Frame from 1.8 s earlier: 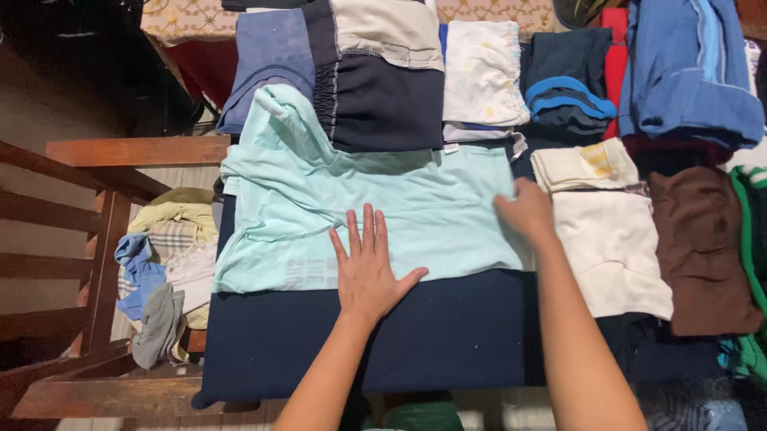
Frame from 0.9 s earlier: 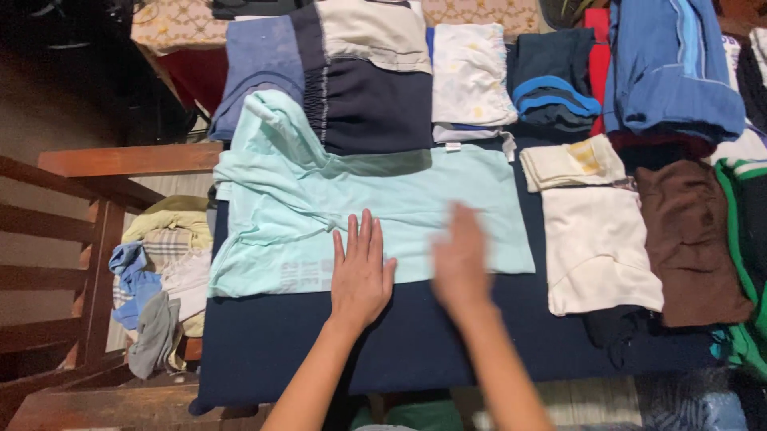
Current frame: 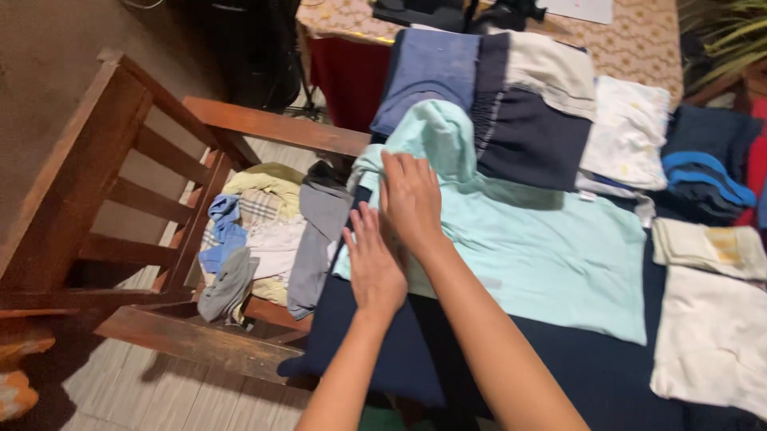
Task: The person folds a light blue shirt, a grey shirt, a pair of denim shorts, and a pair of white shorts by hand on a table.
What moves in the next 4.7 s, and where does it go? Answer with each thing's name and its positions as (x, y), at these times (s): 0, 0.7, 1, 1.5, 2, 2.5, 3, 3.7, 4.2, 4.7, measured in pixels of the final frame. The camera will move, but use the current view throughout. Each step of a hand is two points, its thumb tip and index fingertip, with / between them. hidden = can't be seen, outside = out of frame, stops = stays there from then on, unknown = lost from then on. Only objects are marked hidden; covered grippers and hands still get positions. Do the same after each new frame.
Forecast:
light blue long-sleeved shirt: (485, 239) (469, 227) (475, 242) (484, 247) (471, 241) (486, 245) (476, 240) (479, 238) (468, 233) (472, 232)
left hand: (392, 248)/(371, 211) (400, 244)/(358, 210) (391, 247)/(369, 208) (379, 258)/(381, 247) (406, 265)/(413, 256) (392, 257)/(394, 258) (406, 269)/(411, 264) (463, 238)/(458, 238) (463, 241)/(463, 230) (454, 252)/(461, 246)
right hand: (387, 181)/(385, 154) (538, 203)/(550, 162) (600, 274)/(607, 251) (690, 274)/(692, 281) (607, 290)/(619, 294) (714, 274)/(710, 282) (634, 278)/(628, 282) (659, 291)/(657, 270) (618, 298)/(626, 279) (620, 293)/(630, 281)

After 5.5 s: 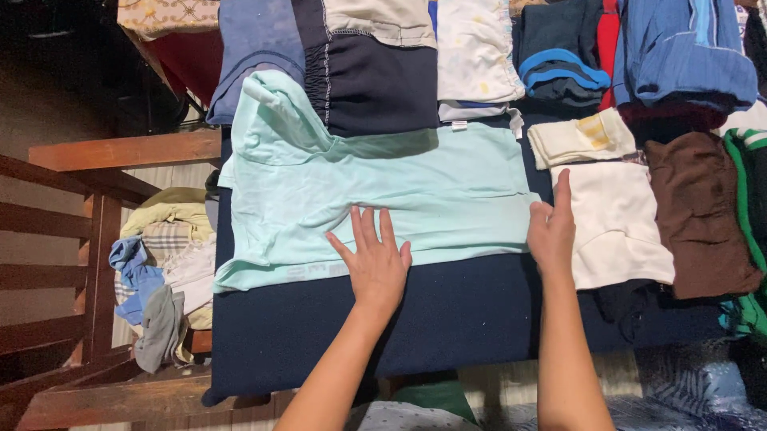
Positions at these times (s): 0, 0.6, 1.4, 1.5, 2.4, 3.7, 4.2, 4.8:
light blue long-sleeved shirt: (374, 201) (373, 202) (375, 202) (376, 203) (384, 200) (386, 205) (378, 205) (382, 230)
left hand: (406, 245)/(380, 210) (368, 248)/(357, 220) (393, 250)/(389, 204) (433, 241)/(416, 202) (457, 237)/(401, 199) (287, 176)/(241, 148) (266, 148)/(271, 150) (266, 243)/(276, 229)
right hand: (537, 207)/(564, 171) (370, 242)/(375, 200) (512, 204)/(509, 192) (507, 204)/(506, 199) (502, 190)/(508, 169) (452, 161)/(450, 134) (460, 161)/(459, 143) (521, 221)/(515, 213)

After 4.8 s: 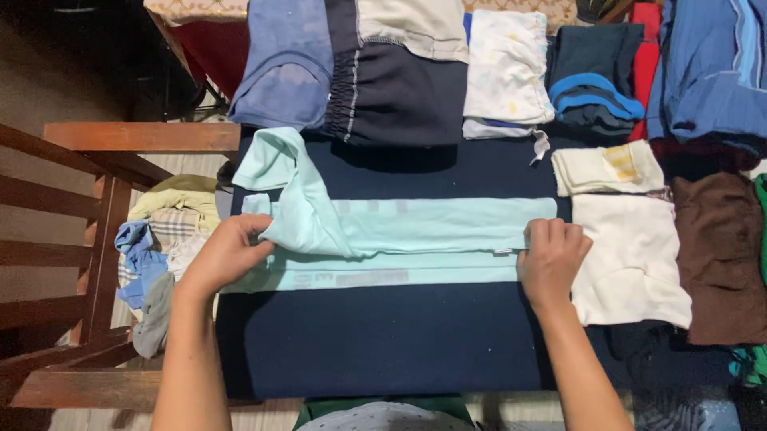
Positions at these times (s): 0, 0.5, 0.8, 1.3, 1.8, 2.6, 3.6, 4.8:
left hand: (273, 247)/(285, 233) (400, 248)/(406, 216) (305, 232)/(303, 213) (260, 226)/(279, 204) (257, 226)/(259, 205) (253, 188)/(250, 200) (330, 222)/(327, 222) (340, 208)/(336, 211)
right hand: (534, 243)/(529, 235) (427, 238)/(436, 199) (421, 202)/(420, 189) (302, 154)/(310, 142) (455, 185)/(460, 186) (320, 197)/(323, 194) (519, 226)/(522, 216) (556, 240)/(542, 230)

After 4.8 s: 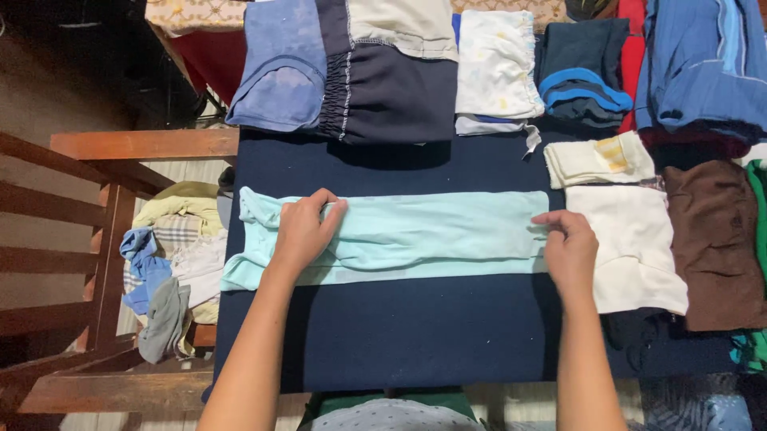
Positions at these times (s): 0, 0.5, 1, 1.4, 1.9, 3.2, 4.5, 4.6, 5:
light blue long-sleeved shirt: (393, 236) (395, 239) (401, 234) (394, 234) (396, 231) (395, 230) (344, 225) (334, 230) (311, 236)
left hand: (338, 199)/(335, 204) (350, 215)/(333, 210) (415, 248)/(395, 210) (321, 214)/(311, 192) (302, 188)/(298, 192) (417, 264)/(357, 185) (312, 196)/(353, 192) (311, 210)/(324, 203) (270, 228)/(245, 201)
right hand: (554, 227)/(539, 218) (527, 217)/(540, 214) (538, 207)/(547, 207) (431, 231)/(432, 219) (336, 253)/(337, 251) (541, 205)/(549, 201) (350, 245)/(359, 206) (344, 243)/(355, 204) (315, 256)/(334, 200)

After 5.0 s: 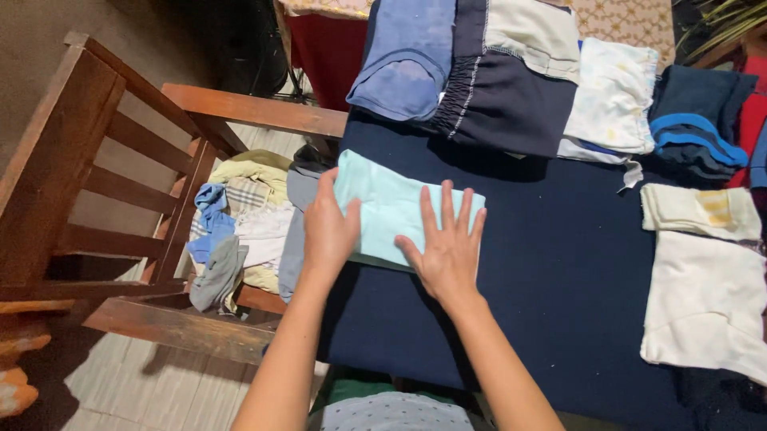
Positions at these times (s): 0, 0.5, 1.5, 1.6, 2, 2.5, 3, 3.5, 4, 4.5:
light blue long-sleeved shirt: (395, 218) (397, 222) (354, 165) (359, 150) (402, 29) (394, 54) stops
grey shirt: (218, 275) (218, 275) (218, 275) (218, 275) (218, 275) (218, 275) (218, 275) (227, 257) (201, 218) (101, 150)
left hand: (359, 201)/(341, 170) (404, 230)/(375, 180) (341, 164)/(357, 145) (345, 162)/(356, 132) (375, 69)/(368, 36) (339, 99)/(337, 78) (218, 180)/(222, 176) (223, 241)/(227, 235) (225, 245)/(230, 239) (234, 205)/(247, 176)
right hand: (395, 238)/(425, 189) (428, 226)/(471, 195) (389, 174)/(387, 149) (397, 146)/(396, 120) (422, 61)/(429, 45) (390, 83)/(414, 41) (285, 145)/(295, 122) (272, 260)/(273, 252) (265, 181)/(264, 179) (223, 164)/(233, 137)

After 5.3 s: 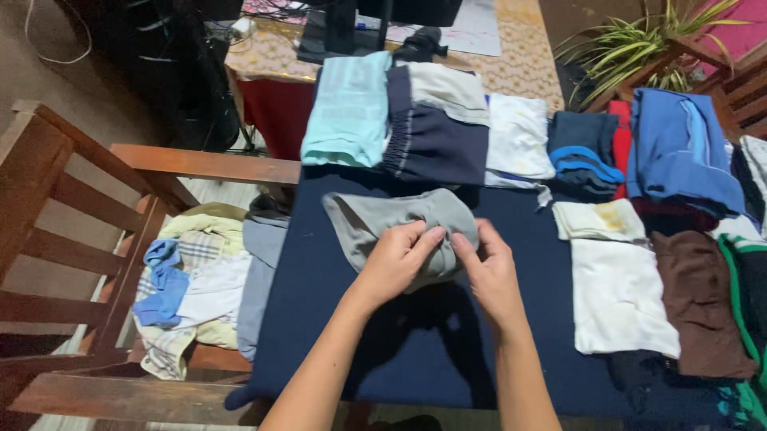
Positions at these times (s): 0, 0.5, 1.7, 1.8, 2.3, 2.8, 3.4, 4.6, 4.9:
grey shirt: (395, 227) (517, 257) (471, 224) (471, 233) (474, 275) (538, 247) (493, 206) (453, 233) (540, 131)
left hand: (437, 232)/(427, 251) (423, 215)/(408, 209) (317, 136)/(321, 149) (365, 166)/(373, 163) (448, 256)/(478, 213) (480, 253)/(475, 211) (313, 150)/(324, 137) (298, 156)/(319, 171) outside/(314, 2)
right hand: (459, 238)/(458, 227) (562, 218)/(546, 217) (590, 203)/(602, 195) (545, 202)/(575, 184) (482, 248)/(460, 233) (565, 180)/(560, 177) (667, 189)/(669, 186) (614, 250)/(602, 230) (666, 164)/(672, 140)

